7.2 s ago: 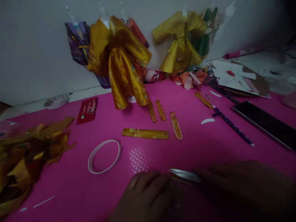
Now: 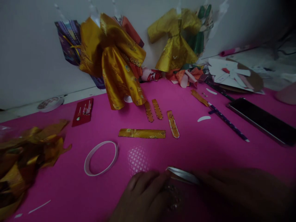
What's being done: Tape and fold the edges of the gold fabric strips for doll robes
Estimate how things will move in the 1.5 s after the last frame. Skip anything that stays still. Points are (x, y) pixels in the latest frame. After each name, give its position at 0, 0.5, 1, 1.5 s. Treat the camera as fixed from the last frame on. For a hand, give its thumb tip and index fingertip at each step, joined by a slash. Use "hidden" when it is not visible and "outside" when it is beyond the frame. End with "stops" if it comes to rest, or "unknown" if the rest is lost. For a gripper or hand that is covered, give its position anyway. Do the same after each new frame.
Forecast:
silver metal tweezers: (185, 175) (185, 175) (187, 172) (203, 157)
left hand: (174, 214)/(168, 195) (171, 213)/(168, 194) (170, 209)/(166, 194) (167, 204)/(163, 188)
right hand: (225, 196)/(196, 184) (224, 194)/(195, 181) (228, 190)/(198, 176) (233, 180)/(216, 167)

